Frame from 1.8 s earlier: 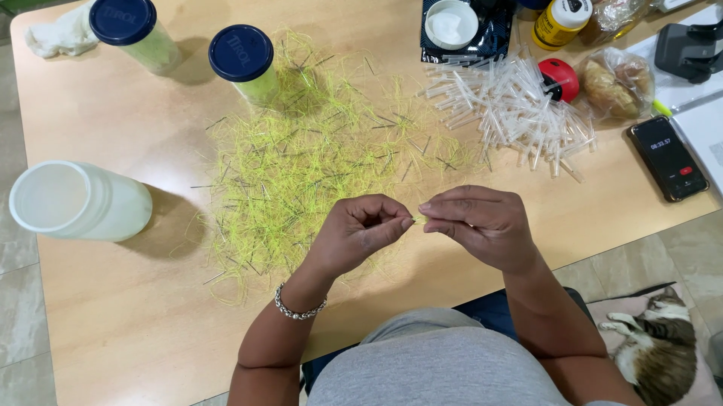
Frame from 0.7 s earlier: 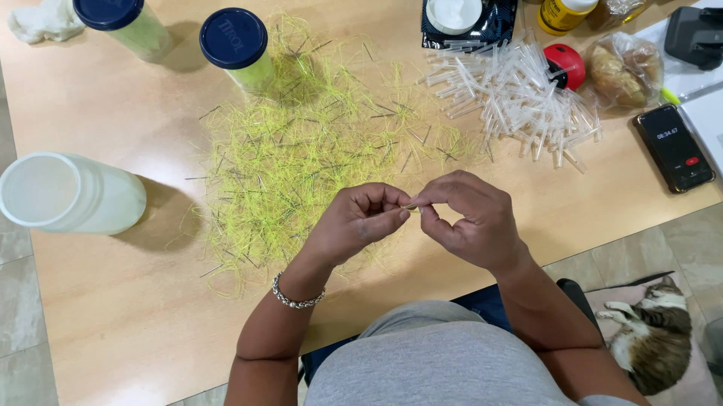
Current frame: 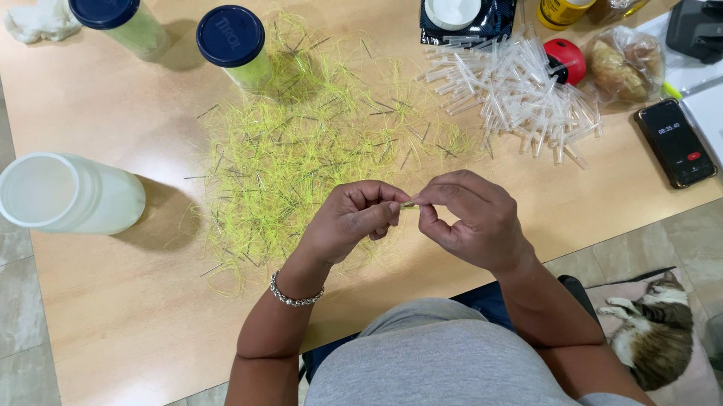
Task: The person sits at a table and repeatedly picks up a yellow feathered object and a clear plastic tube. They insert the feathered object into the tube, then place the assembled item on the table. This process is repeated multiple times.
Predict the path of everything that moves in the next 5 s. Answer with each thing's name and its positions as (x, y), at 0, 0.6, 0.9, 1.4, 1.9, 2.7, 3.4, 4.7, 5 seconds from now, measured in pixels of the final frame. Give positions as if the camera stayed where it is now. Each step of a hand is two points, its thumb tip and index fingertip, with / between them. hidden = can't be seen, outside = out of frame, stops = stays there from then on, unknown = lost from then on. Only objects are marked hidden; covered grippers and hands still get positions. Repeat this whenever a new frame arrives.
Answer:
left hand: (395, 208)/(405, 201) (393, 208)/(405, 203) (392, 208)/(403, 202) (397, 210)/(403, 203) (400, 208)/(399, 202) (403, 214)/(403, 209) (388, 189)/(403, 180) (43, 153)/(29, 146) (153, 105)/(143, 100)
right hand: (427, 195)/(420, 207) (429, 197)/(422, 206) (430, 195)/(423, 205) (429, 195)/(422, 207) (423, 199)/(416, 209) (410, 208)/(408, 208) (411, 199)/(414, 199) (441, 187)/(434, 180) (436, 192)/(426, 183)

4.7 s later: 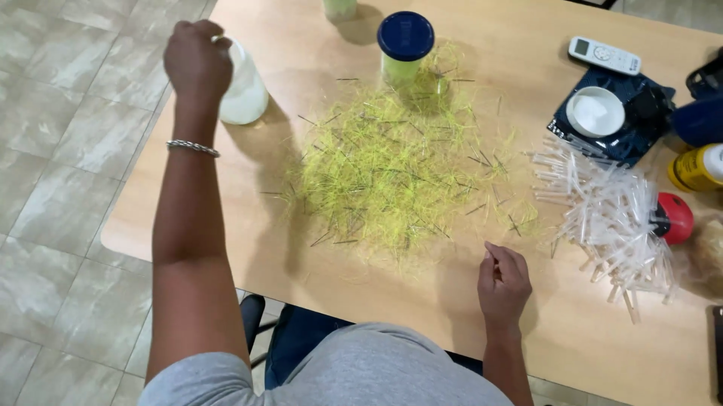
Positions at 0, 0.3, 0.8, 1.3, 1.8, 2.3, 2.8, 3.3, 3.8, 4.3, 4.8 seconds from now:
yellow thread with needle: (499, 106) (499, 106) (497, 109) (570, 40) (486, 254) (422, 187) (384, 150) (457, 219) (556, 311) (501, 287) (461, 245)
left hand: (228, 42)/(223, 32) (321, 54)/(317, 47) (493, 122)/(479, 108) (565, 26)/(566, 47) (475, 250)/(464, 246) (413, 184)/(410, 184) (380, 146)/(377, 146) (501, 332)/(519, 291) (514, 375)/(553, 305) (471, 303)/(475, 299) (463, 251)/(460, 248)
right hand: (491, 255)/(488, 245) (483, 256)/(480, 244) (491, 256)/(485, 247) (489, 258)/(484, 251) (510, 244)/(486, 225) (643, 287)/(616, 268) (621, 277)/(592, 271) (547, 296)/(511, 293) (660, 356)/(627, 362) outside outside

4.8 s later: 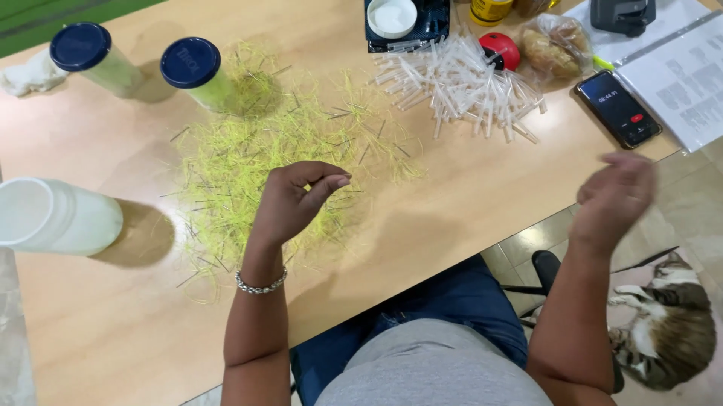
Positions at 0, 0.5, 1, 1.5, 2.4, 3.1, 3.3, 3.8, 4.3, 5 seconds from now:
yellow thread with needle: (351, 180) (388, 201) (393, 194) (391, 196) (387, 175) (218, 158) (309, 163) (370, 169) (388, 207) (390, 228)
left hand: (349, 183)/(349, 183) (384, 199)/(390, 199) (375, 206)/(384, 193) (366, 195)/(385, 190) (372, 190)/(389, 176) (238, 137)/(230, 121) (329, 172)/(326, 149) (358, 180)/(374, 167) (384, 209)/(390, 205) (379, 245)/(398, 228)
right hand: (615, 165)/(598, 162) (388, 202)/(385, 194) (434, 179)/(432, 181) (408, 185)/(408, 183) (404, 196)/(402, 197) (595, 147)/(602, 144) (485, 163)/(489, 159) (385, 203)/(396, 174) (390, 198)/(378, 188) (537, 128)/(544, 124)

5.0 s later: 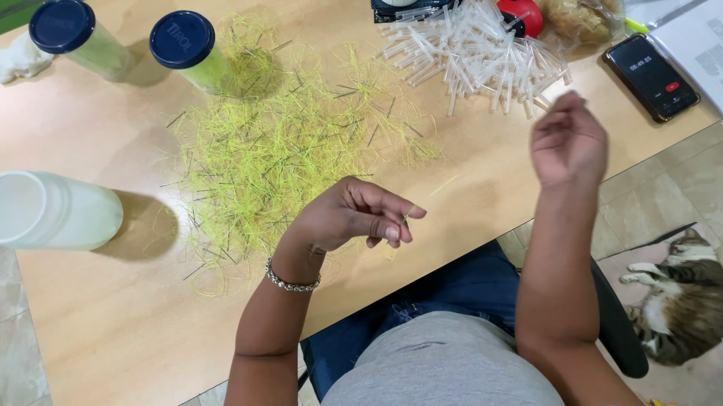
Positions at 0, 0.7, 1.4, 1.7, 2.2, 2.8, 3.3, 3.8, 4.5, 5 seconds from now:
yellow thread with needle: (407, 214) (396, 174) (394, 177) (382, 163) (404, 160) (365, 143) (408, 189) (420, 198) (388, 158) (412, 161)
left hand: (399, 234)/(418, 215) (394, 197)/(406, 169) (396, 201)/(401, 163) (393, 185)/(386, 143) (387, 176)/(407, 158) (372, 158)/(370, 130) (408, 211)/(420, 180) (415, 226)/(430, 192) (398, 182)/(390, 141) (396, 175)/(416, 160)
right hand: (567, 100)/(575, 95) (490, 172)/(489, 136) (405, 175)/(399, 168) (402, 183)/(394, 178) (413, 186)/(403, 186) (717, 176)/(717, 183) (433, 181)/(426, 155) (423, 183)/(423, 171) (411, 190)/(403, 191) (440, 195)/(431, 200)

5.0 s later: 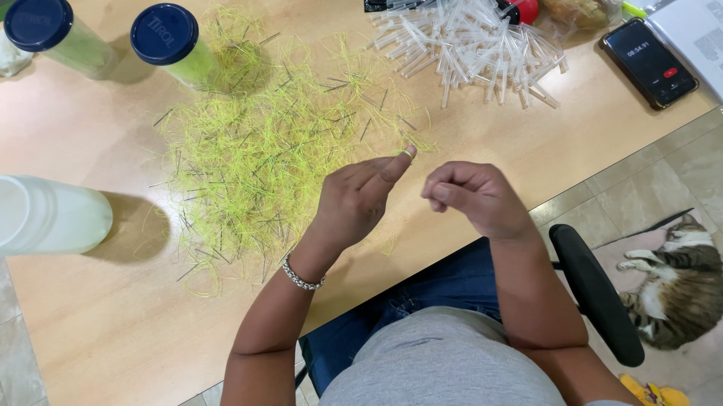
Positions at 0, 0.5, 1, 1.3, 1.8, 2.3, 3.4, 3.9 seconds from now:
yellow thread with needle: (408, 155) (380, 150) (410, 187) (409, 187) (390, 159) (398, 149) (404, 188) (409, 196)
left hand: (391, 169)/(411, 153) (390, 170)/(387, 139) (407, 212)/(420, 180) (406, 214)/(418, 176) (397, 182)/(393, 144) (382, 162)/(402, 146) (401, 213)/(415, 179) (403, 222)/(422, 188)
right hand: (437, 188)/(428, 194) (654, 158)/(642, 130) (423, 171)/(419, 163) (420, 173)/(416, 169) (408, 188)/(398, 185) (451, 184)/(442, 192) (427, 185)/(419, 159) (420, 180)/(418, 172)

